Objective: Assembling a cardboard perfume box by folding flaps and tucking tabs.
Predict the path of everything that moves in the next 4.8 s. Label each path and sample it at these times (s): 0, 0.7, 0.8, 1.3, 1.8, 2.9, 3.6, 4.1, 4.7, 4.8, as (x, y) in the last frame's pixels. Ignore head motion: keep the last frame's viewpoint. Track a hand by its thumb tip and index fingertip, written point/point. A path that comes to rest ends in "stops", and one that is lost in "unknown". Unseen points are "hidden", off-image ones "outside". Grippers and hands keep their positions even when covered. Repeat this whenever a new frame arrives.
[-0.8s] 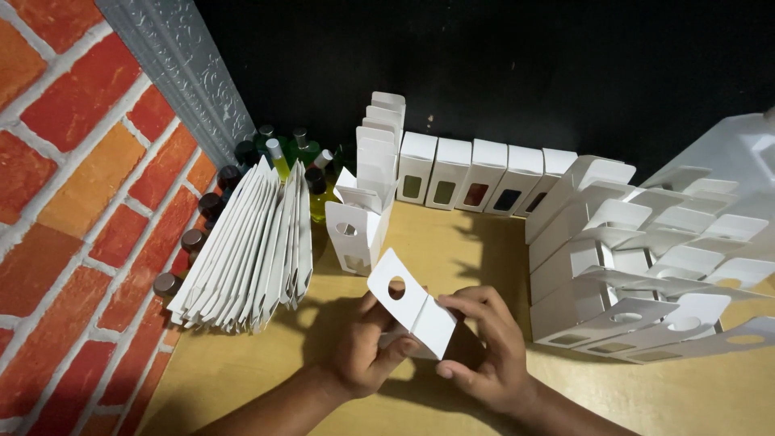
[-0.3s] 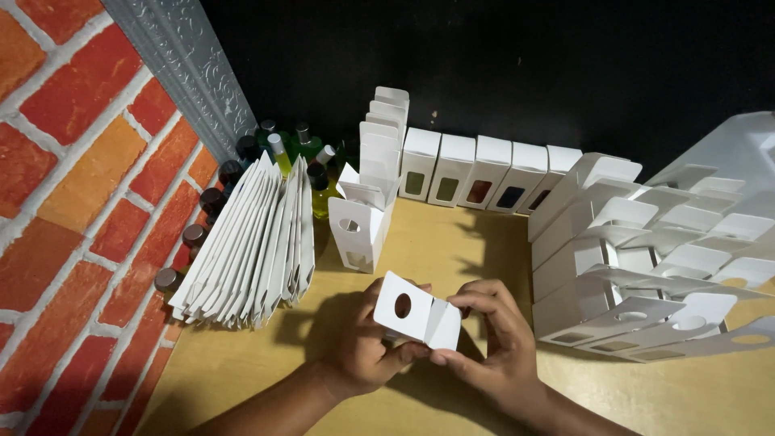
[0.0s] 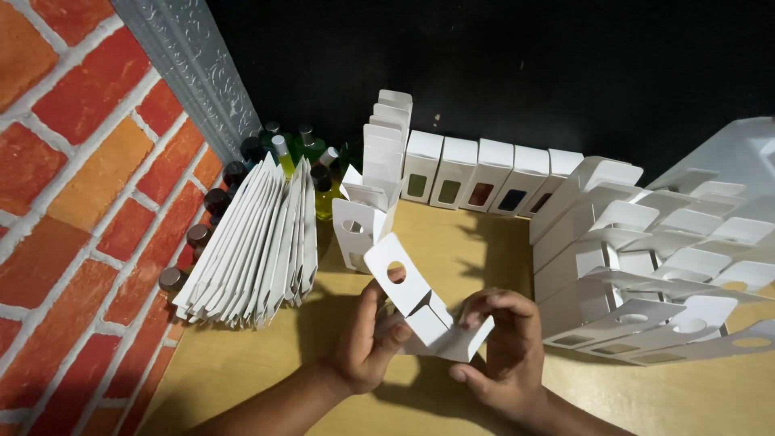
white cardboard perfume box: (424, 321) (415, 328) (412, 332) (412, 352) (416, 357) (417, 360) (420, 377) stops
left hand: (403, 331)/(398, 273) (404, 340)/(406, 277) (404, 347)/(406, 276) (422, 381)/(412, 314) (410, 390)/(415, 327) (403, 391)/(432, 318) (408, 400)/(425, 321) (411, 396)/(421, 314) (416, 403)/(419, 321) (413, 402)/(421, 320)
right hand: (457, 363)/(486, 310) (453, 372)/(438, 345) (449, 380)/(433, 349) (436, 424)/(435, 361) (454, 414)/(433, 365) (499, 396)/(467, 307) (430, 390)/(422, 330) (426, 388)/(429, 321) (414, 374)/(420, 325) (416, 378)/(416, 327)

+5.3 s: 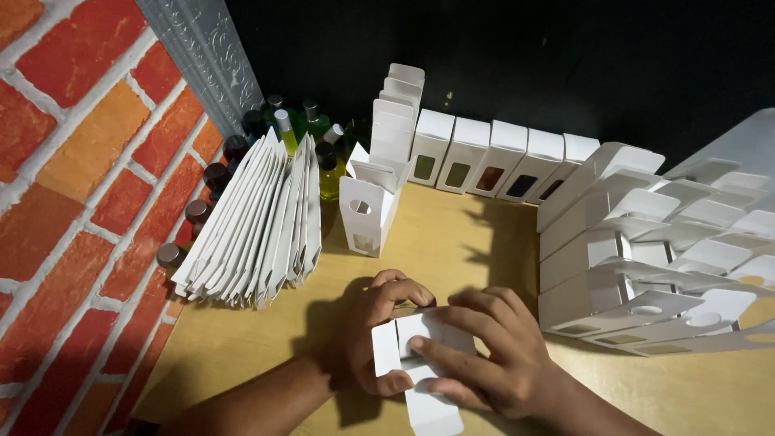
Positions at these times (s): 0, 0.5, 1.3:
white cardboard perfume box: (418, 357) (419, 358) (426, 384)
left hand: (412, 375)/(426, 298) (414, 381)/(425, 302) (427, 411)/(440, 322)
right hand: (428, 391)/(417, 341) (426, 403)/(422, 341) (437, 354)/(442, 350)

